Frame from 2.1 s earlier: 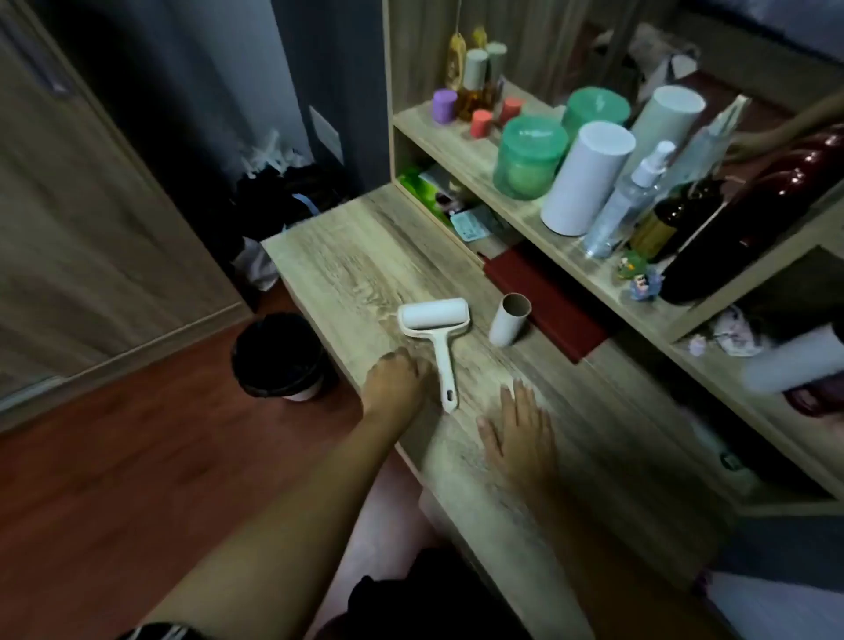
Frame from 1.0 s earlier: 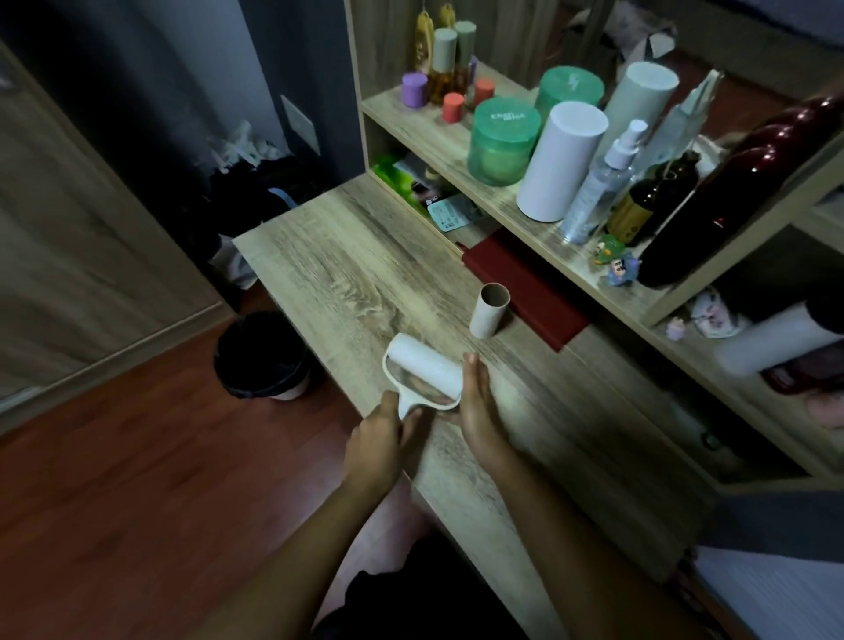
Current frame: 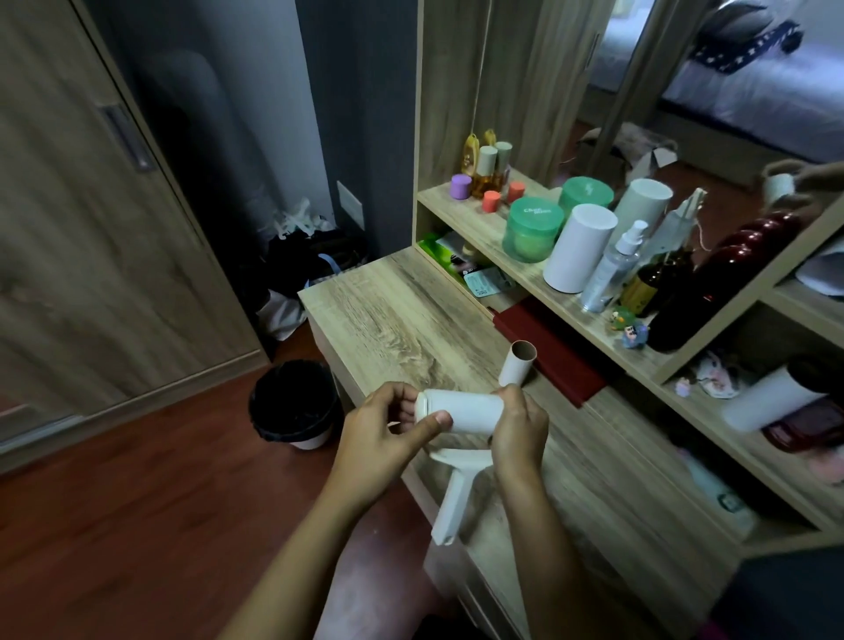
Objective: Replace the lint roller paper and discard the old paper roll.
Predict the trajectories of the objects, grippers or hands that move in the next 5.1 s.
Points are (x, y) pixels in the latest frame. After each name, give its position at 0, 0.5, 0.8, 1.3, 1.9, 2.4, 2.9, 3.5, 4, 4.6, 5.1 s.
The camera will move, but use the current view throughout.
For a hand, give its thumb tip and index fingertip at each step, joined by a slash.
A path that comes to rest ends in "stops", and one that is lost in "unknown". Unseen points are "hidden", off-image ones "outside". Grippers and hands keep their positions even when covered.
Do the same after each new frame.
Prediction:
white lint roller handle: (462, 475) (462, 480) (464, 485) (465, 484) (453, 468) (459, 466) (448, 451) (440, 451) (475, 453) (517, 469) (516, 477)
old white paper roll: (463, 410) (458, 412) (460, 417) (460, 413) (454, 394) (454, 389) (419, 392) (406, 393) (431, 400) (473, 372) (475, 377)
white round end cap: hidden hidden hidden hidden hidden hidden hidden (444, 359) (463, 370) (499, 356) (500, 362)
white round end cap: (422, 406) (413, 411) (413, 419) (413, 417) (412, 390) (412, 383) (364, 405) hidden hidden hidden hidden
left hand: (445, 417)/(425, 404) (444, 428)/(412, 414) (447, 433)/(410, 422) (450, 424)/(411, 424) (442, 386)/(427, 346) (431, 377)/(425, 341) (391, 387)/(404, 385) (406, 378)/(404, 372) (413, 382)/(428, 377) (460, 359)/(470, 358) (461, 364)/(472, 363)
right hand: (500, 390)/(484, 405) (499, 386)/(474, 398) (499, 390)/(476, 401) (500, 387)/(479, 400) (495, 376)/(478, 386) (491, 374)/(472, 385) (473, 373)/(450, 371) (458, 353)/(425, 344) (492, 359)/(465, 340) (529, 407)/(520, 420) (531, 418)/(535, 429)

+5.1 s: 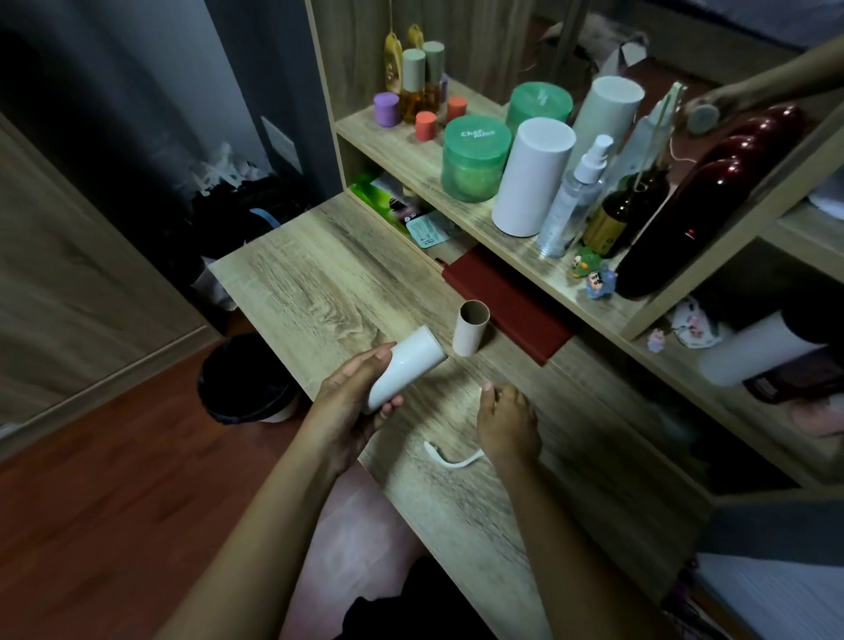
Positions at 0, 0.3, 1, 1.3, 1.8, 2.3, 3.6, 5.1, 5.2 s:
old white paper roll: (404, 368) (401, 373) (361, 385) (350, 394) (416, 397) (459, 395) (368, 288) (275, 388) (270, 387)
white round end cap: (435, 343) (435, 352) (429, 369) (428, 381) stops
white round end cap: hidden hidden hidden hidden hidden (413, 416) (362, 412) hidden hidden
left hand: (389, 350)/(403, 346) (388, 359)/(399, 357) (338, 376)/(351, 372) (322, 384)/(333, 379) (373, 376)/(401, 380) (405, 379)/(432, 384) (282, 347)/(252, 316) (201, 381)/(202, 389) (201, 380)/(202, 389)
right hand: (488, 387)/(495, 395) (481, 342)/(466, 338) (422, 380)/(424, 349) (437, 393)/(424, 370) (418, 366)/(408, 357) (487, 365)/(474, 359) (370, 258)/(355, 255) (245, 370)/(250, 373) (242, 369)/(252, 373)

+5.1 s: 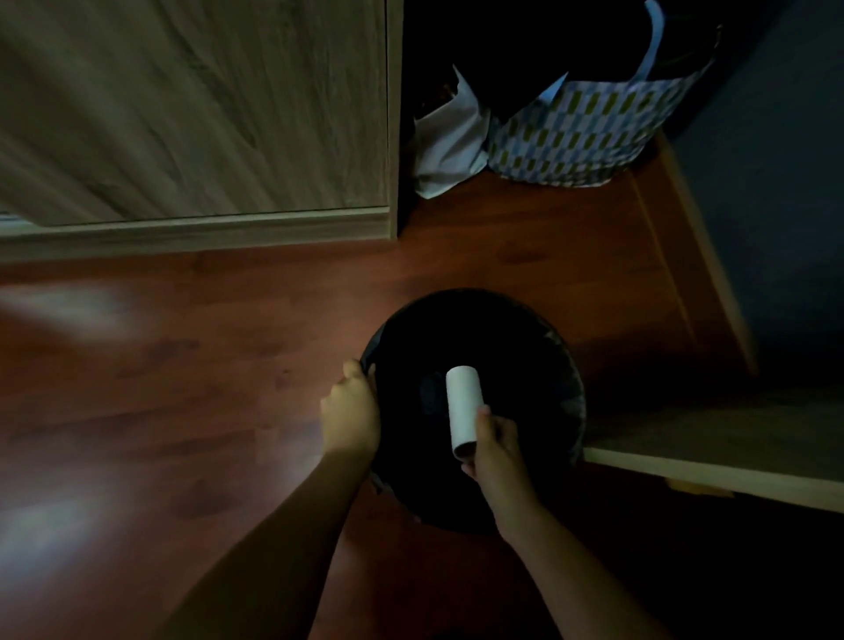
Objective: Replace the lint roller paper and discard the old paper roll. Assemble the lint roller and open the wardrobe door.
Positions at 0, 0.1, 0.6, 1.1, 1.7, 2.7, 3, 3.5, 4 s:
old white paper roll: (464, 410) (450, 394) (442, 409) stops
right hand: (479, 406)/(475, 409) (466, 393)/(469, 396) (492, 397)/(487, 397) unknown

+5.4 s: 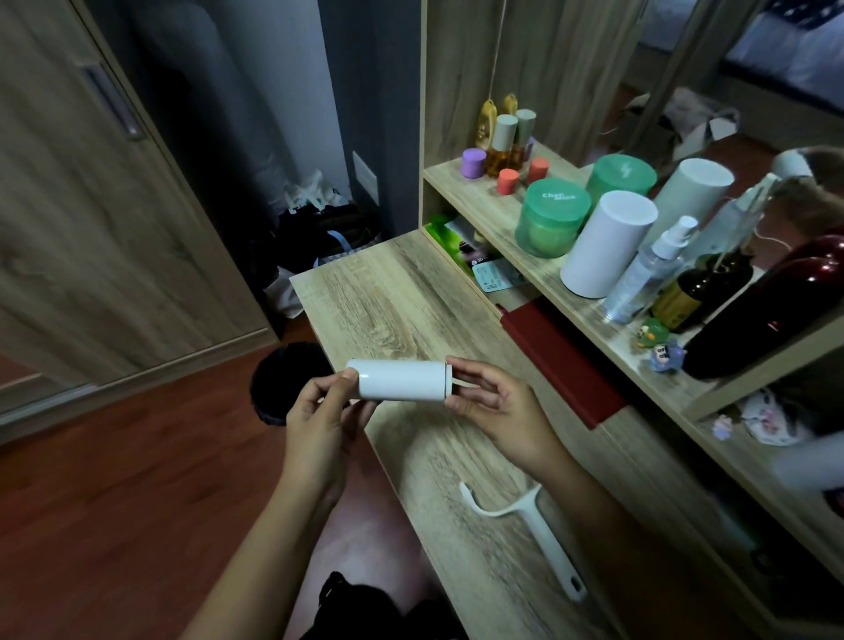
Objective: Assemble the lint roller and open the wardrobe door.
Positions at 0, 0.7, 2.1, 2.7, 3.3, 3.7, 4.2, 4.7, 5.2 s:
white lint roller handle: (530, 511) (530, 511) (506, 436) (499, 422) (501, 424) (491, 430) (490, 428) (481, 419) (488, 414)
new white paper roll: (400, 380) (403, 380) (422, 391) (442, 405) (448, 409) (443, 411) (444, 409) (433, 404) (448, 384)
white round end cap: (450, 381) (447, 379) (436, 414) (441, 449) (446, 455) (444, 459) (442, 463) (433, 459) hidden
white round end cap: (350, 379) (358, 383) (400, 360) (436, 357) (442, 361) (434, 365) (436, 358) (428, 352) (448, 343)
left hand: (350, 373)/(349, 386) (364, 377)/(367, 386) (406, 364)/(407, 364) (432, 373)/(444, 361) (443, 377)/(450, 363) (464, 406)/(446, 370) (460, 409)/(445, 366) (453, 406)/(435, 362) (473, 395)/(436, 352)
right hand: (447, 404)/(448, 361) (447, 397)/(444, 362) (510, 379)/(501, 397) (496, 357)/(487, 382) (491, 359)/(489, 388) (488, 364)/(485, 383) (490, 360)/(476, 371) (484, 352)/(468, 364) (492, 348)/(471, 358)

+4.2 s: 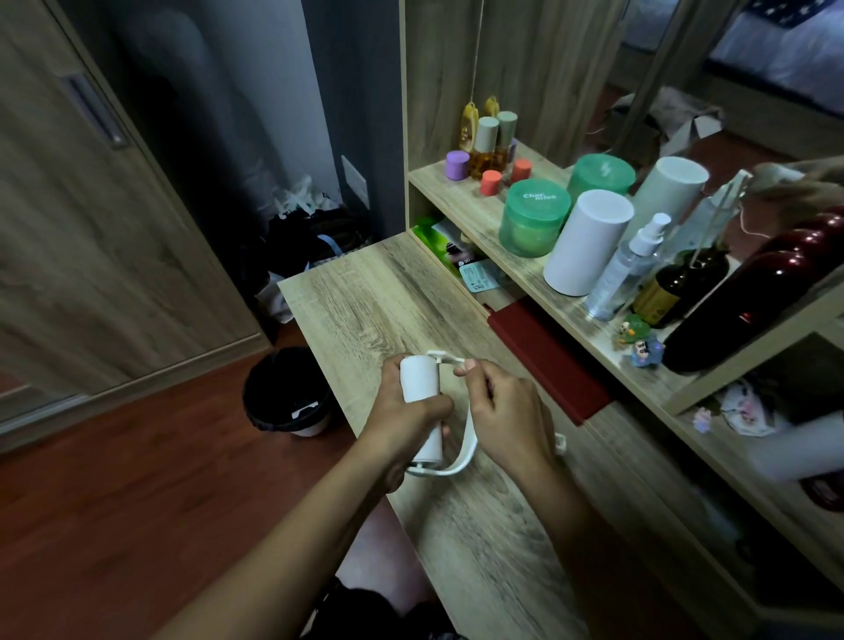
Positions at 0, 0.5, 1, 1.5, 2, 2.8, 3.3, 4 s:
white lint roller handle: (471, 426) (461, 418) (467, 413) (456, 417) (447, 402) (460, 383) (452, 371) (167, 274)
new white paper roll: (423, 409) (413, 403) (427, 382) (420, 379) (430, 352) (439, 333) (434, 316) (187, 229)
white round end cap: (418, 359) (410, 353) (429, 343) (434, 347) (445, 327) (481, 309) (469, 301) (226, 206)
left hand: (443, 408)/(428, 367) (436, 406)/(418, 363) (454, 394)/(418, 353) (444, 395)/(435, 346) (451, 365)/(434, 296) (421, 335)/(416, 280) (421, 402)/(430, 341) (143, 244)/(148, 190)
right hand: (471, 359)/(459, 370) (465, 352)/(451, 364) (472, 347)/(452, 358) (462, 383)/(452, 345) (458, 407)/(441, 418) (472, 389)/(453, 416) (455, 379)/(436, 406) (202, 277)/(201, 312)

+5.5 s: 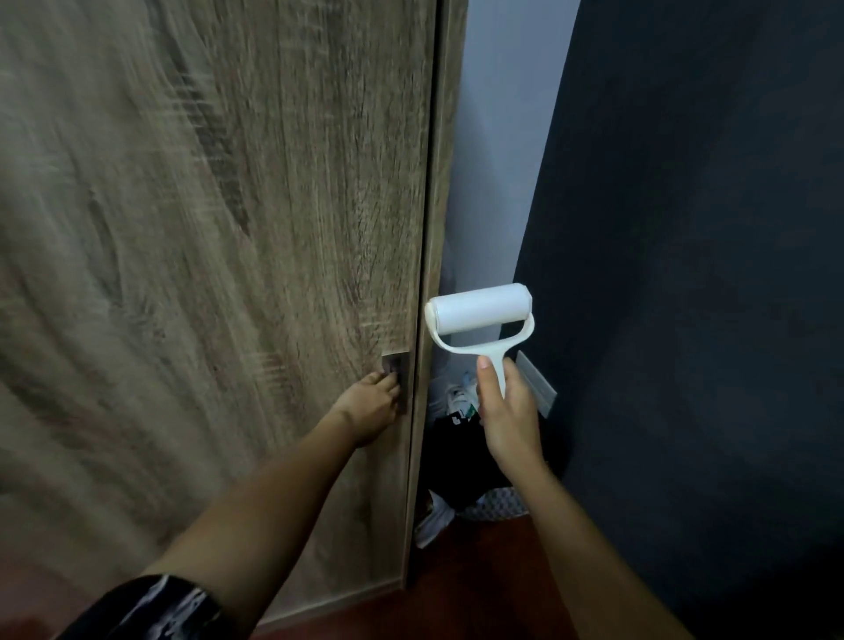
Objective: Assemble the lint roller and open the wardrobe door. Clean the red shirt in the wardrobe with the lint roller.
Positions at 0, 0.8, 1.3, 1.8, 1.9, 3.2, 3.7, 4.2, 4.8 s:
white lint roller handle: (494, 352) (320, 350) (177, 353) (144, 352) (140, 349) (4, 258) outside outside (48, 232)
new white paper roll: (480, 307) (303, 304) (158, 304) (123, 302) (117, 298) outside outside outside (2, 202)
white round end cap: (431, 315) (251, 313) (97, 314) (68, 315) (61, 311) outside outside outside outside
white round end cap: (527, 301) (351, 294) (206, 294) (166, 290) (161, 286) (4, 200) outside outside (43, 188)
wooden sliding wardrobe door: (237, 290) outside outside outside outside stops
red polo shirt: hidden hidden (131, 270) (131, 270) (131, 270) (37, 249) (46, 248) (14, 240) (0, 247)
left hand: (391, 407)/(391, 392) (206, 454)/(207, 448) outside outside outside outside outside outside outside
right hand: (482, 359)/(471, 381) (305, 357)/(298, 373) (152, 362)/(157, 375) (122, 361)/(131, 375) (116, 357)/(127, 373) outside outside outside (34, 250)/(55, 260)

